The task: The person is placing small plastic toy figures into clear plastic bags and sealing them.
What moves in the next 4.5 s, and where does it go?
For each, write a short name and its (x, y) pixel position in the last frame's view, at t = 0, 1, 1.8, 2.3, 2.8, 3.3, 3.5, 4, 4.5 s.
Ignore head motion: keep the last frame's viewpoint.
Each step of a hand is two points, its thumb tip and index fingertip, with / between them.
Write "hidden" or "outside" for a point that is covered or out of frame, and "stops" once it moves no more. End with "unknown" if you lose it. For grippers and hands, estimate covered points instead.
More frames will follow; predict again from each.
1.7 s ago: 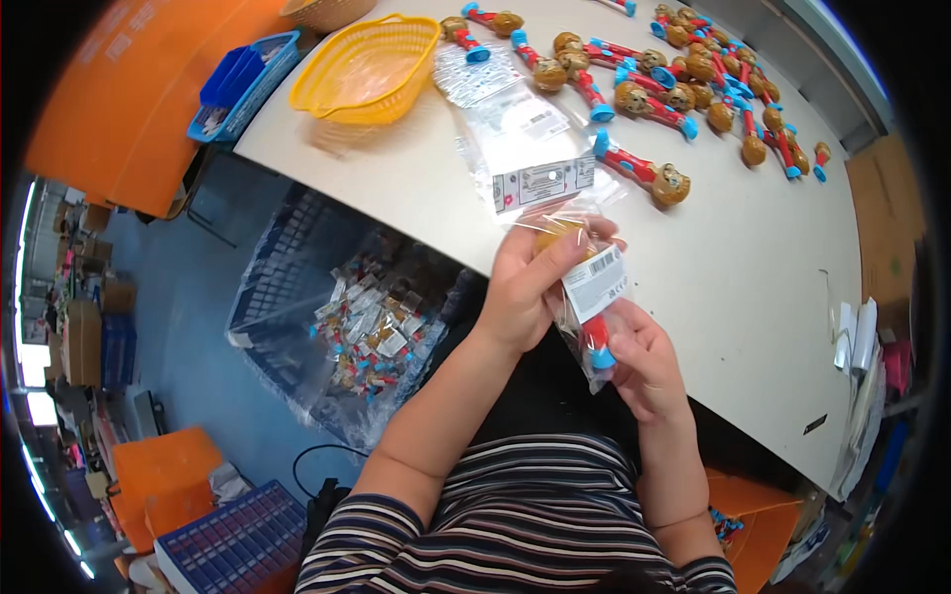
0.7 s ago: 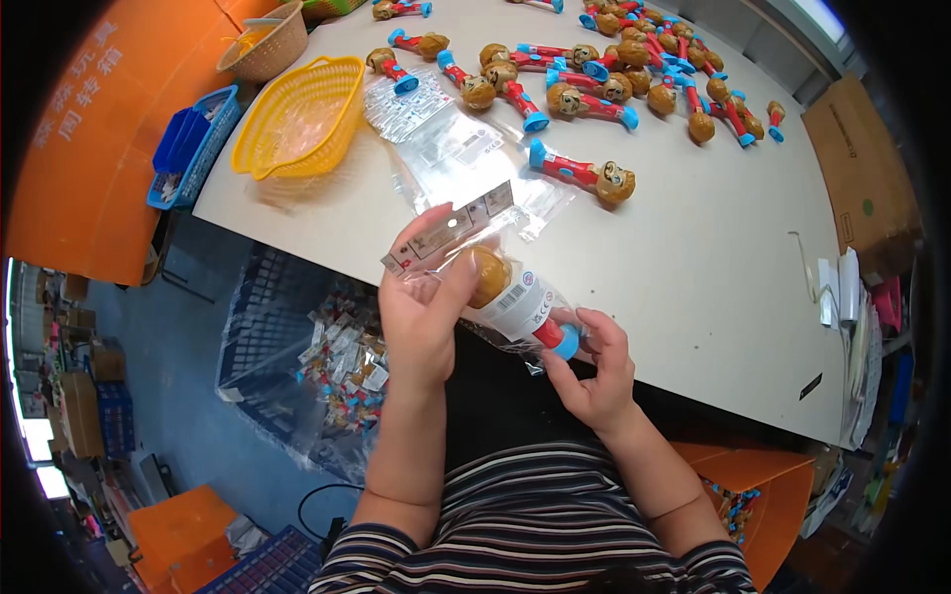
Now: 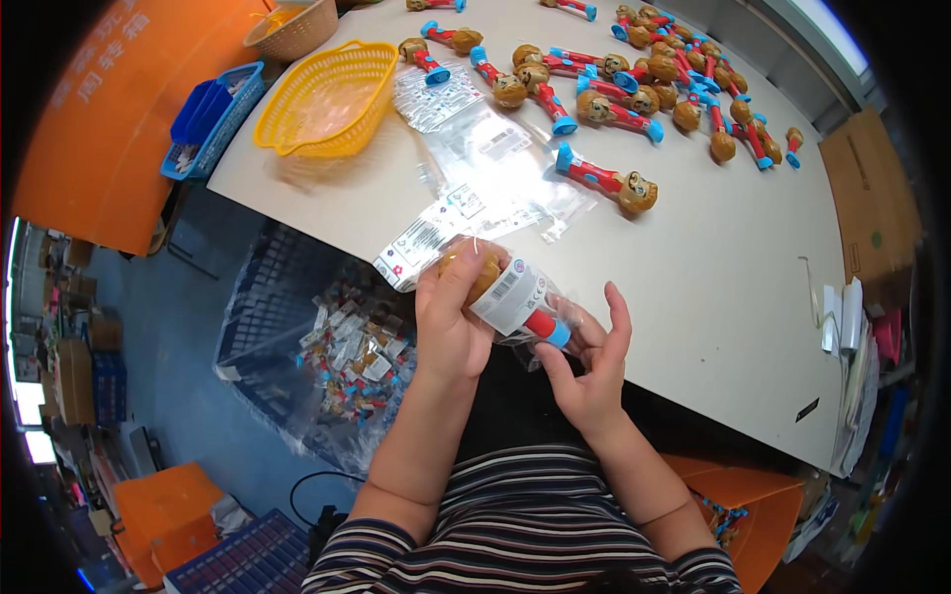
toy figure packed in clear bag: (502, 291) (375, 325) hidden hidden hidden hidden hidden hidden hidden
red and blue toy figure with brown head: (608, 181) (608, 181) (608, 181) (608, 181) (608, 181) (631, 204) (632, 195) (612, 288) (629, 275)
clear plastic bag with barcode label: hidden hidden (505, 173) (511, 203) (512, 210) (502, 210) (495, 211) (493, 206) (502, 230)
left hand: (460, 248)/(482, 238) (350, 326)/(356, 323) (529, 235)/(515, 226) (538, 268)/(524, 250) (518, 255)/(510, 247) (519, 267)/(520, 249) (509, 274)/(510, 259) (536, 259)/(533, 255) (563, 266)/(560, 259)
right hand: (537, 350)/(599, 287) (522, 352)/(528, 306) (565, 310)/(557, 288) (547, 245)/(537, 263) (537, 239)/(551, 268) (591, 197)/(612, 235) (614, 215)/(630, 229) (613, 313)/(619, 294) (631, 291)/(614, 305)

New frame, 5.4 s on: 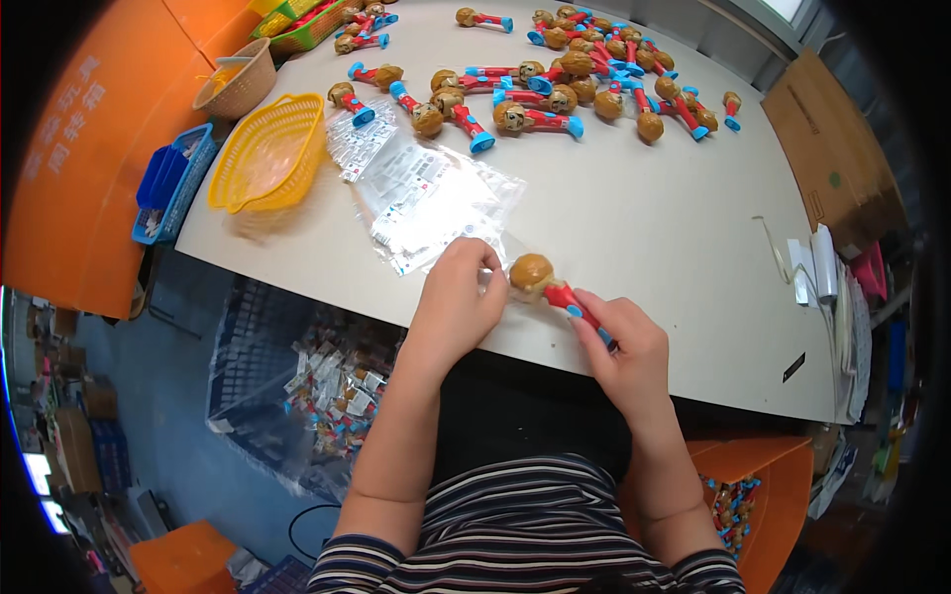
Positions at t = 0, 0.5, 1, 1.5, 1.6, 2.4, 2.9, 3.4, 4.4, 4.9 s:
red and blue toy figure with brown head: (559, 294) (561, 292) (540, 301) (507, 275) (504, 271) (513, 245) (508, 239) (516, 250) stops
clear plastic bag with barcode label: (449, 242) (494, 222) (484, 258) (483, 246) (478, 242) (510, 241) (509, 240) (516, 247) stops
left hand: (499, 278)/(493, 269) (543, 296)/(540, 282) (541, 317)/(537, 303) (528, 302)/(525, 292) (520, 299)/(516, 289) (537, 323)/(536, 304) (500, 314)/(498, 302) (552, 351)/(552, 336) (553, 346)/(562, 328) (550, 342)/(550, 331)
right hand: (581, 324)/(580, 295) (572, 319)/(580, 291) (570, 342)/(572, 310) (552, 328)/(562, 285) (549, 323)/(560, 280) (548, 300)/(550, 258) (549, 300)/(559, 281) (570, 321)/(570, 303) (568, 318)/(576, 306) (567, 310)/(584, 307)

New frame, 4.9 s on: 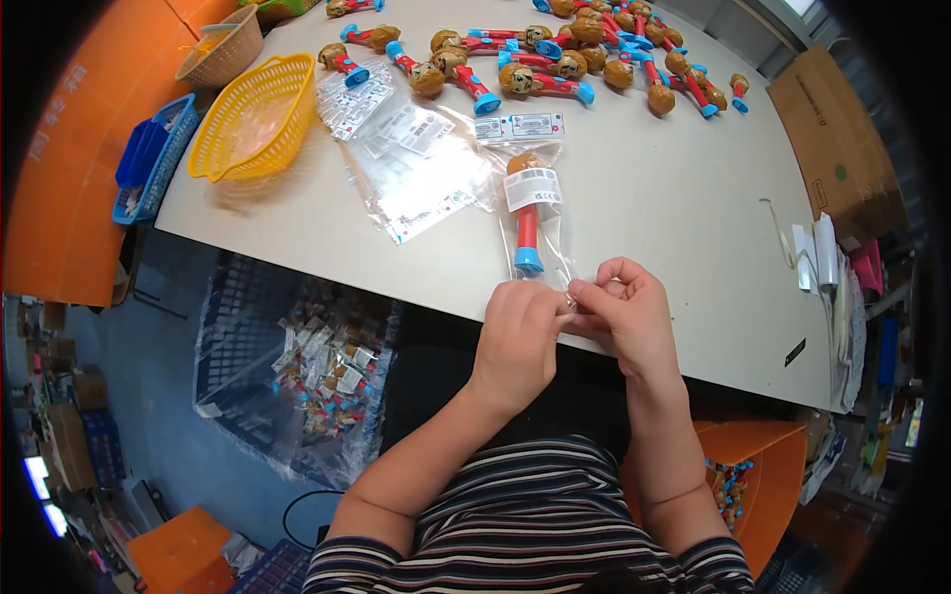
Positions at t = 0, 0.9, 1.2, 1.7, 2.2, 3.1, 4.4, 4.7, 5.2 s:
red and blue toy figure with brown head: (526, 212) (520, 219) (521, 211) (519, 215) (516, 223) (345, 324) hidden hidden hidden
clear plastic bag with barcode label: (529, 208) (519, 216) (524, 206) (521, 209) (516, 209) (340, 312) hidden hidden hidden
left hand: (561, 316)/(563, 304) (232, 111)/(230, 106) (356, 179)/(365, 152) (511, 307)/(523, 287) (504, 276)/(491, 287) (368, 365)/(311, 317) (450, 196)/(447, 188) (468, 205)/(465, 197) (502, 204)/(485, 182)
right hand: (579, 283)/(596, 280) (565, 291)/(583, 290) (587, 291)/(596, 281) (578, 295)/(572, 278) (574, 268)/(576, 283) (554, 298)/(543, 283) (536, 207)/(520, 232) (517, 169)/(511, 205) (503, 181)/(504, 201)

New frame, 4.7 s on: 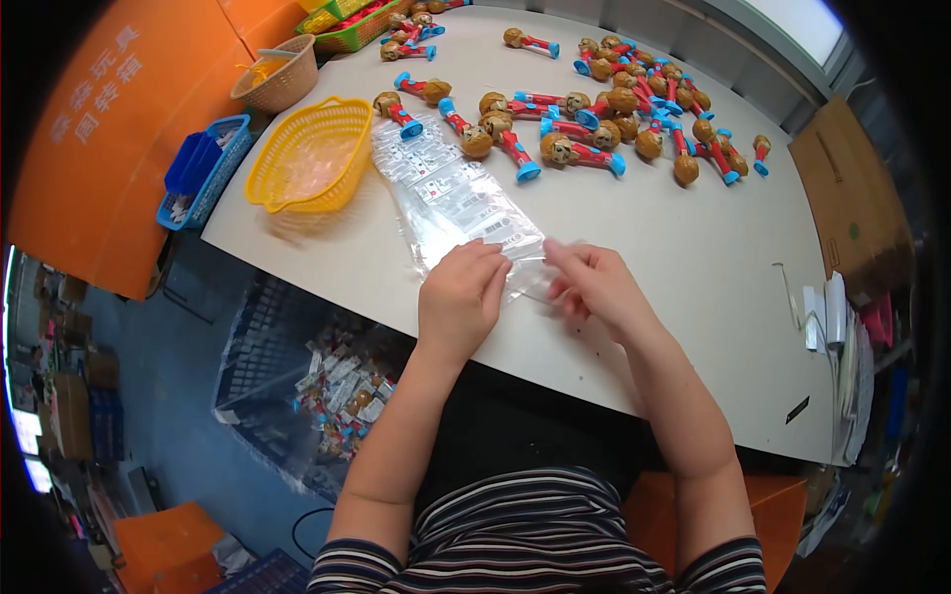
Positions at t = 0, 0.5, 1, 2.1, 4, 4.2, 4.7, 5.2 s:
red and blue toy figure with brown head: (581, 154) (581, 154) (581, 154) (581, 154) (581, 154) (581, 154) (582, 156) (599, 195)
left hand: (506, 268)/(504, 260) (536, 270)/(523, 249) (524, 265)/(518, 258) (524, 284)/(494, 248) (529, 267)/(525, 239) (526, 257)/(526, 245) (531, 275)/(529, 269) (530, 278)/(535, 265)
right hand: (552, 239)/(544, 269) (538, 249)/(538, 265) (541, 260)/(546, 279) (559, 264)/(564, 262) (538, 261)/(561, 283) (542, 262)/(561, 279) (606, 173)/(617, 154) (621, 214)/(616, 205)

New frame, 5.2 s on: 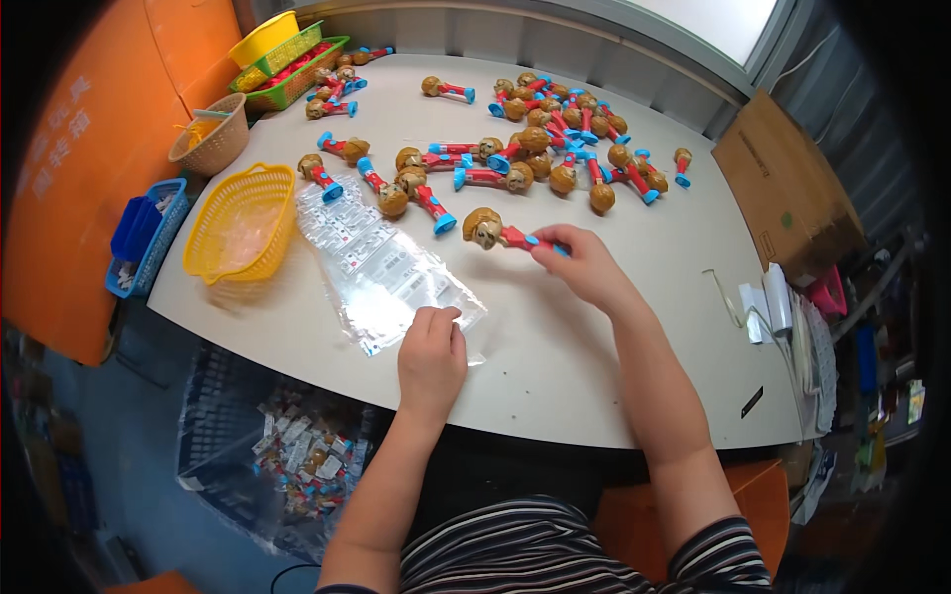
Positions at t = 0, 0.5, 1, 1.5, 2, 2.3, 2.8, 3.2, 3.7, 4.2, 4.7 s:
red and blue toy figure with brown head: (513, 238) (526, 334) (520, 330) (525, 324) (510, 359) (506, 359) (501, 360) (479, 354) (466, 339) (481, 329) (471, 350)
clear plastic bag with barcode label: (412, 294) (419, 283) (403, 320) (448, 278) (437, 312) (450, 315) (468, 319) (458, 330) (460, 332) (478, 323) (467, 345)
left hand: (452, 328)/(455, 316) (466, 311)/(465, 302) (479, 317)/(476, 312) (489, 325)/(485, 318) (500, 347)/(495, 343) (514, 353)/(514, 347) (503, 373)/(497, 357) (508, 383)/(505, 375) (515, 396)/(512, 382) (513, 397)/(512, 386) (527, 411)/(526, 402)
right hand: (535, 254)/(530, 245) (547, 352)/(548, 332) (536, 349)/(540, 329) (540, 345)/(539, 332) (538, 374)/(534, 351) (535, 390)/(530, 369) (544, 391)/(541, 372) (533, 384)/(534, 371) (522, 380)/(527, 361) (529, 372)/(542, 365) (524, 374)/(530, 349)

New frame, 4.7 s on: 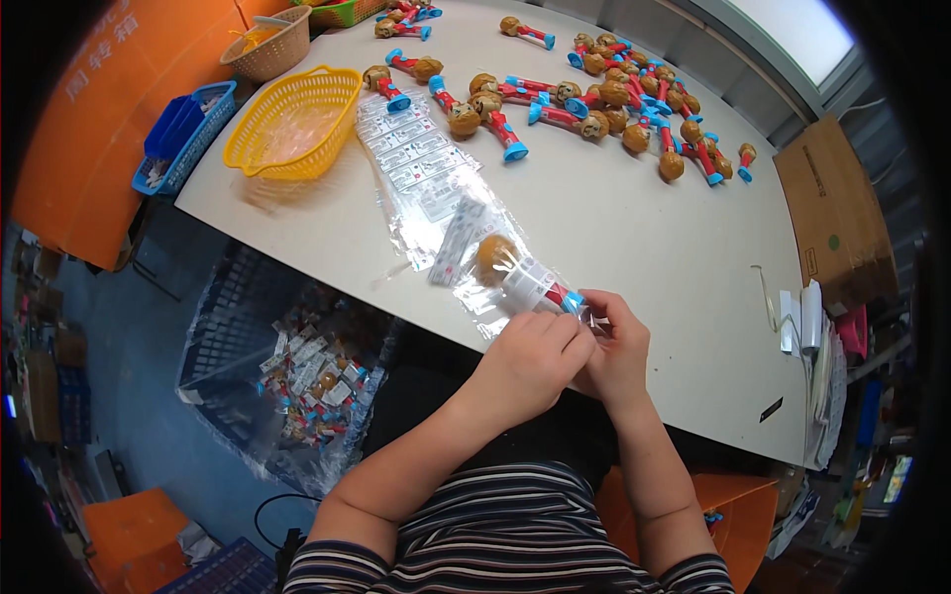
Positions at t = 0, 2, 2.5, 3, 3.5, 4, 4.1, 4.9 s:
red and blue toy figure with brown head: (530, 281) (552, 262) (566, 261) (554, 260) stops
clear plastic bag with barcode label: (522, 278) (553, 260) (565, 258) (552, 257) (556, 261) (546, 248) (542, 251) (549, 256)
left hand: (573, 358)/(576, 347) (533, 347)/(529, 346) (294, 102)/(296, 113) (282, 101)/(277, 99) (540, 359)/(536, 324) (404, 305)/(399, 294) (349, 252)/(346, 241) (497, 317)/(522, 288)
right hand: (573, 321)/(584, 295) (598, 314)/(587, 325) (587, 325)/(580, 337) (580, 326)/(570, 335) (585, 321)/(571, 329) (589, 313)/(578, 319) (587, 315)/(577, 322) (575, 330)/(567, 337)

